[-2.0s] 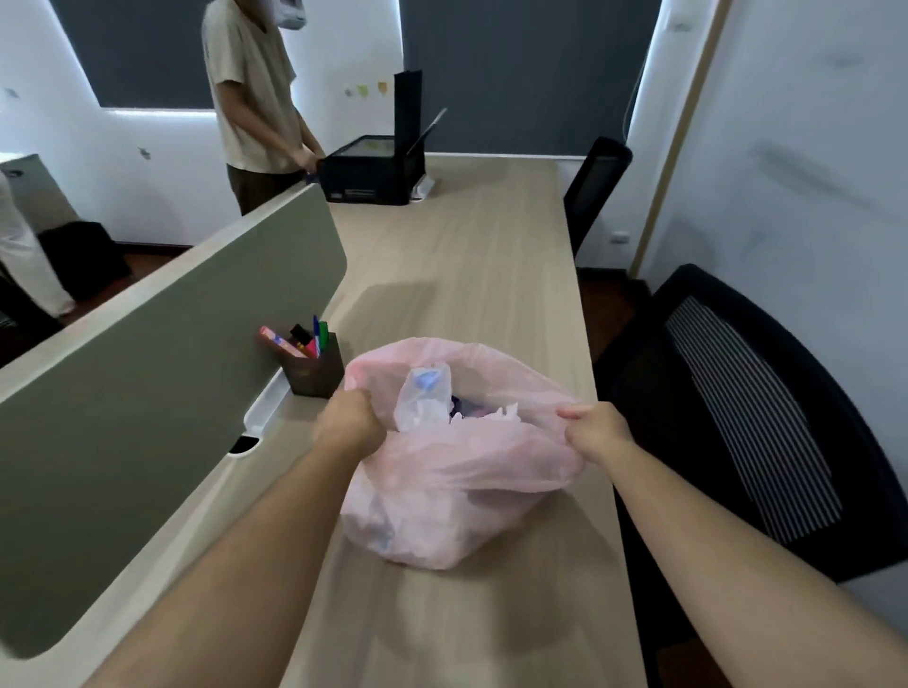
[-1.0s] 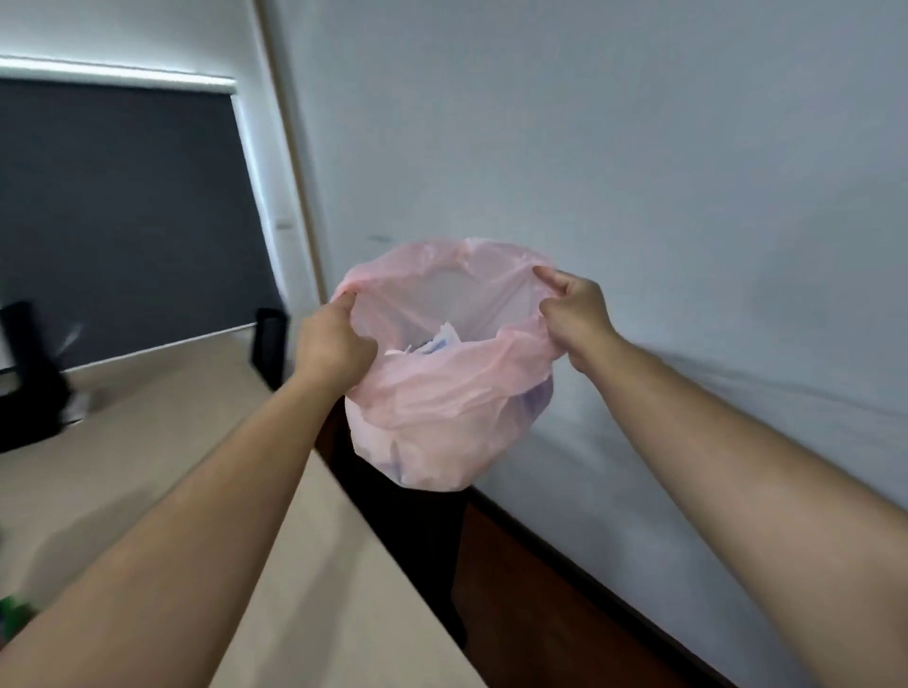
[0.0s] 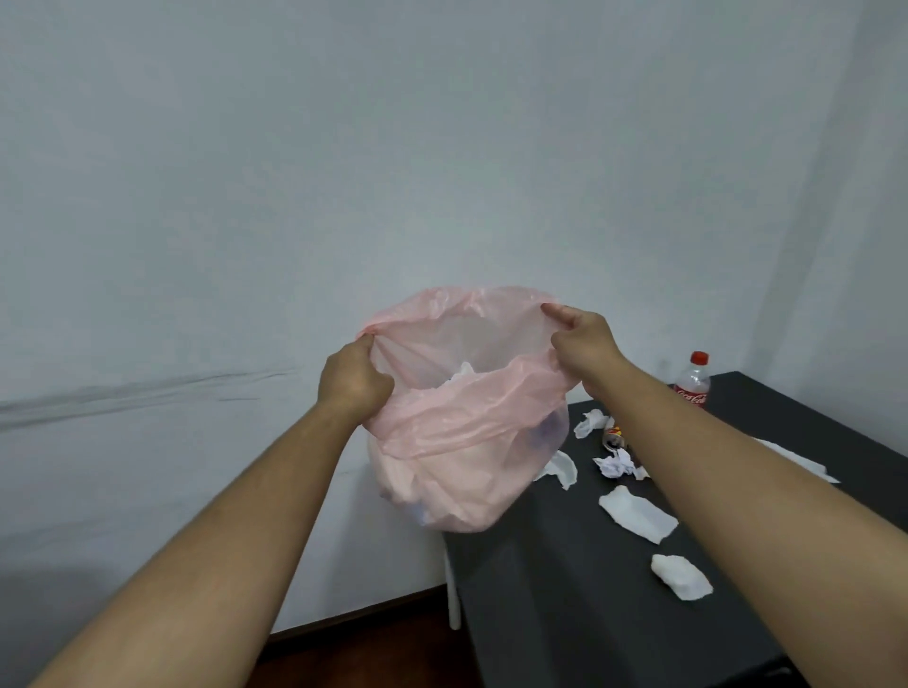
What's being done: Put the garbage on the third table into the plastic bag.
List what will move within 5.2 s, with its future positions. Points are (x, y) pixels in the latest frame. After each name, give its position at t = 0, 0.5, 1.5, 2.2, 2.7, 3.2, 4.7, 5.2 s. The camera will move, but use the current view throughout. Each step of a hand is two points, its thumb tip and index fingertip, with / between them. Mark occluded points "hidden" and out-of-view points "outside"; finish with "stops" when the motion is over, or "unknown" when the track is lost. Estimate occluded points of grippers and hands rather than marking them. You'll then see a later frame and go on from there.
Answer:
pink plastic bag: (468, 411) (490, 399) (520, 409) stops
small crumpled white tissue: (559, 468) (559, 468) hidden (586, 491) (613, 463) (499, 384) hidden hidden
white tissue piece: (638, 514) (638, 514) (638, 514) (641, 502) (647, 416) (542, 376) (536, 389) hidden
small folded white tissue: (681, 576) (681, 576) (681, 576) (681, 576) (681, 576) (681, 576) (510, 365) (477, 413)
wide white tissue: hidden hidden (735, 460) (735, 460) (735, 460) hidden (554, 359) (522, 396)
left hand: (375, 376)/(375, 335) (438, 380)/(438, 352) (610, 437)/(610, 420) (602, 504)/(605, 487) (606, 452)/(613, 454) (496, 392)/(497, 380) (515, 362)/(517, 351) (617, 369)/(618, 354)
right hand: (567, 345)/(545, 306) (561, 367)/(552, 340) (657, 444)/(643, 434) (658, 522)/(646, 522) (656, 437)/(651, 436) (562, 391)/(551, 378) (572, 360)/(564, 360) (650, 392)/(640, 378)

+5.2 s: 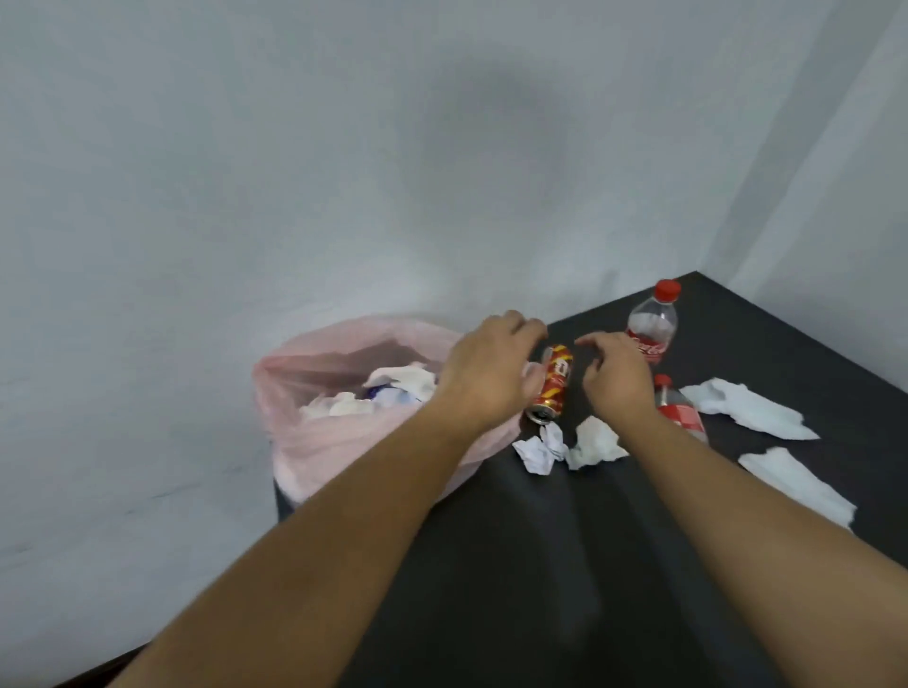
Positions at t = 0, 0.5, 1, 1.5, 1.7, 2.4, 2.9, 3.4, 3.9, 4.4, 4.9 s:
pink plastic bag: (362, 404) (362, 404) (362, 404) (362, 404) (362, 404) (362, 404) (362, 404) (362, 404) (362, 404) (392, 430) (450, 428)
red and yellow drink can: (552, 383) (552, 383) (552, 383) (552, 383) (552, 383) (560, 371) (583, 380) (469, 317) (389, 394) (483, 415) (483, 415)
crumpled white paper ball: (541, 450) (538, 452) (567, 331) hidden hidden hidden hidden hidden hidden hidden hidden
crumpled white tissue: (596, 444) (591, 458) (614, 338) (434, 377) stops
white tissue scrap: (528, 375) (528, 375) hidden hidden hidden (539, 367) (556, 374) (418, 342) hidden hidden hidden
left hand: (541, 356)/(545, 324) (543, 496)/(553, 460) (573, 371)/(577, 364) (347, 380)/(351, 357) (373, 367)/(381, 347) (530, 389)/(531, 360) (545, 381)/(540, 375) (395, 351)/(405, 352) (324, 389)/(315, 369) (318, 428)/(316, 368) (373, 413)/(367, 352)
right hand: (595, 364)/(580, 338) (602, 484)/(589, 468) (626, 353)/(617, 344) (452, 375)/(441, 346) (500, 336)/(488, 324) (544, 400)/(546, 376) (572, 405)/(576, 374) (487, 353)/(488, 289) (396, 418)/(393, 371) (489, 401)/(488, 366) (547, 393)/(546, 345)

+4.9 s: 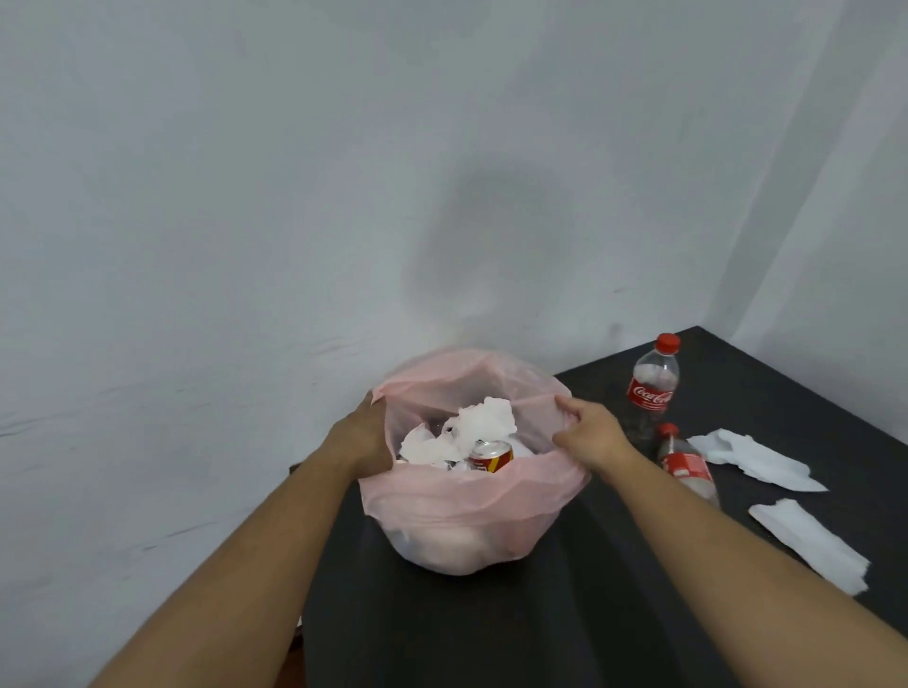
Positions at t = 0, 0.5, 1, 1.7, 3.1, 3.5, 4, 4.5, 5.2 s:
pink plastic bag: (472, 465) (519, 448) (519, 448) (519, 448) (478, 494) (474, 480) (490, 455) (572, 469) (602, 439)
empty Coca-Cola bottle: (650, 389) (650, 389) (659, 393) (595, 317) (585, 458) stops
empty Coca-Cola bottle: (687, 470) (687, 470) (700, 495) (716, 383) (433, 428) (432, 435) (536, 407) stops
long folded white tissue: (812, 543) (812, 543) (812, 543) (812, 543) (812, 543) (812, 543) (812, 543) (812, 543) (792, 536)
left hand: (397, 451)/(393, 394) (489, 405)/(462, 346) (690, 366)/(682, 313) (570, 250)/(565, 238) (418, 472)/(421, 407) (393, 475)/(392, 402) (418, 475)/(422, 394) (522, 414)/(515, 377) (755, 489)/(770, 456)
right hand: (560, 436)/(559, 392) (629, 440)/(622, 402) (694, 507)/(720, 488) (714, 422)/(732, 397) (470, 401)/(442, 377) (487, 435)/(469, 393) (607, 408)/(584, 387) (690, 450)/(656, 425) (834, 571)/(803, 547)

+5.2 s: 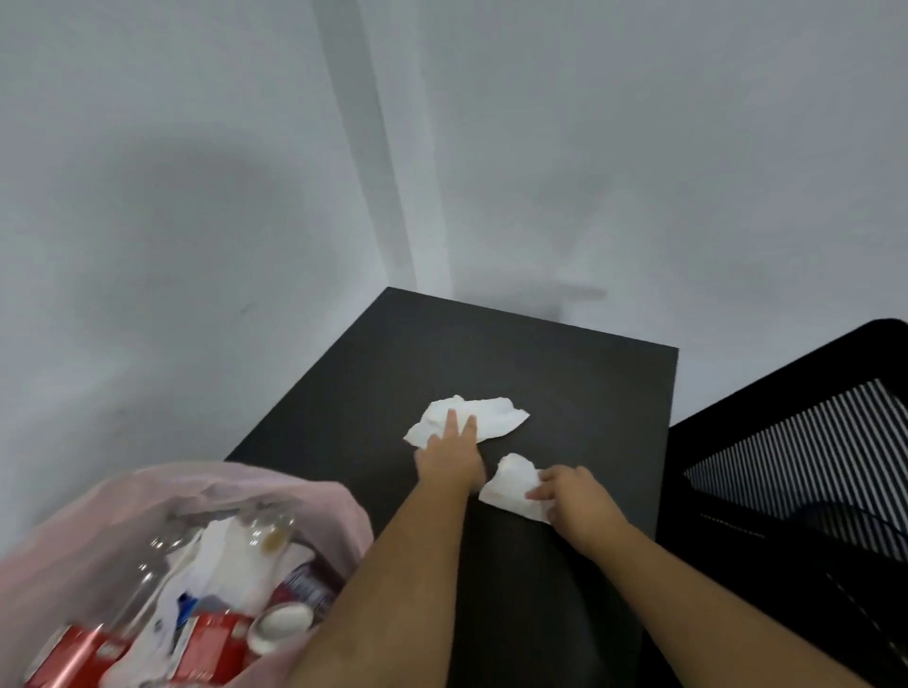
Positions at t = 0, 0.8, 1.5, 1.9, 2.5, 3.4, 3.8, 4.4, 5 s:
pink plastic bag: (177, 582) (177, 582) (199, 680) (279, 627) (317, 649) stops
long wrinkled white tissue: (467, 420) (337, 386) (251, 546) stops
long folded white tissue: (516, 488) (398, 413) (414, 494) stops
black mesh office chair: (802, 482) (802, 482) (802, 482) (802, 482) (802, 482) outside outside outside outside
flat square white tissue: hidden hidden hidden hidden hidden outside outside outside (702, 679)
left hand: (468, 465)/(471, 415) (272, 422)/(278, 406) outside outside/(148, 602) outside/(365, 611) outside outside outside outside
right hand: (554, 505)/(529, 491) (420, 430)/(407, 428) (363, 555)/(345, 536) (435, 483)/(406, 435) (743, 493)/(716, 421) outside outside outside outside

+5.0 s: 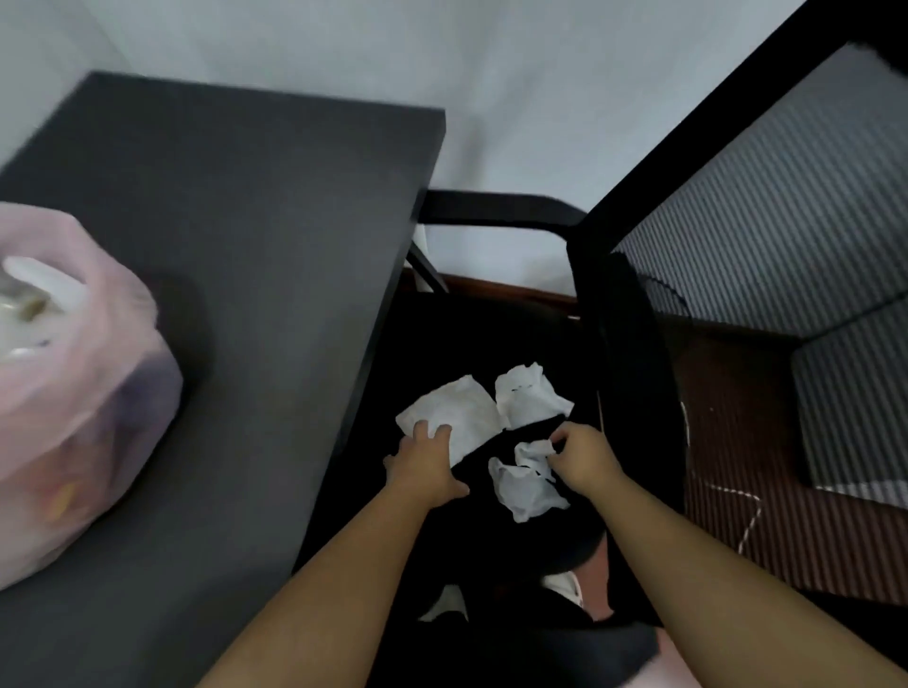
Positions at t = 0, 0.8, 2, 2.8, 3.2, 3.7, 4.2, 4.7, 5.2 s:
black mesh office chair: (738, 298) (738, 298) (738, 298) (738, 298) (707, 283) (685, 278) (610, 274) (493, 282) (443, 315)
flat square white tissue: (453, 416) (452, 412) outside outside stops
crumpled white tissue wad: (531, 396) (519, 395) (206, 145) outside hidden hidden hidden hidden hidden
wrinkled white tissue: (526, 484) (498, 460) (41, 279) hidden hidden hidden hidden hidden hidden
left hand: (469, 490)/(448, 428) (473, 441)/(468, 440) outside outside (829, 536)/(839, 421) outside (801, 682)/(791, 494) (497, 666)/(534, 503) (373, 658)/(441, 635)
right hand: (549, 453)/(552, 443) (540, 396)/(533, 392) (246, 150)/(228, 155) outside outside outside outside (669, 248)/(691, 166) (564, 246)/(606, 171)

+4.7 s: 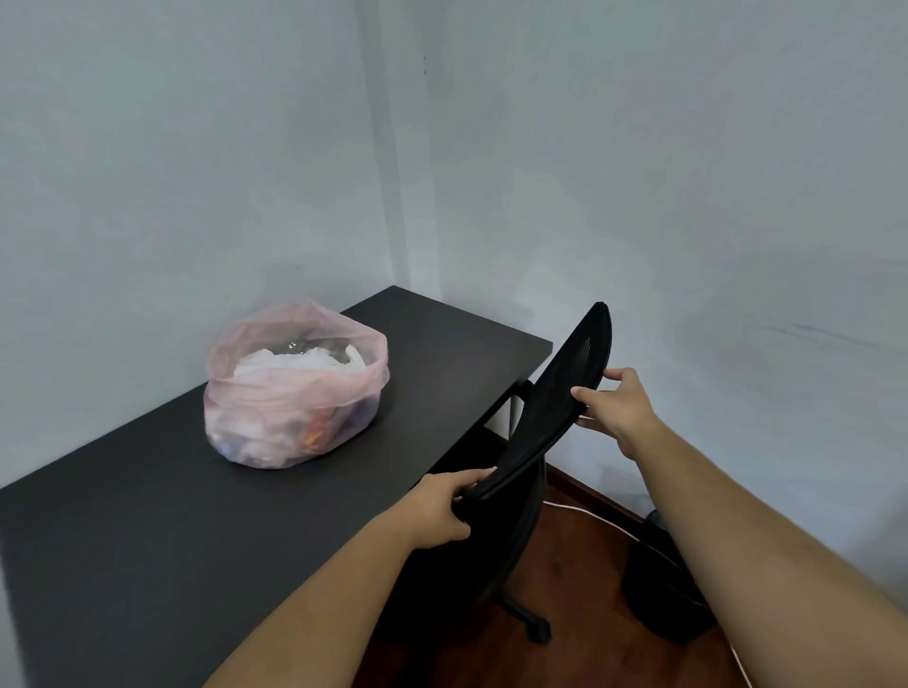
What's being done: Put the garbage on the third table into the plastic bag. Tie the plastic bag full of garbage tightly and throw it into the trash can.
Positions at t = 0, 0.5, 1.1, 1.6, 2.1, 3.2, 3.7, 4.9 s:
pink plastic bag: (295, 386) (295, 386) (295, 386) (296, 372) (244, 403) (167, 438) (190, 435) (198, 454)
black mesh office chair: (539, 426) (503, 427) (518, 391) (518, 391) (518, 391) hidden hidden hidden
left hand: (459, 526)/(498, 470) (416, 499)/(445, 490) (266, 380)/(264, 363) (229, 372)/(237, 369) (140, 421)/(161, 399) outside outside (81, 381)/(111, 381)
right hand: (575, 393)/(599, 374) (538, 382)/(567, 367) (393, 329)/(397, 318) (370, 353)/(365, 348) (314, 366)/(291, 358) (287, 321)/(276, 315) (327, 317)/(319, 313) (127, 438)/(141, 401)

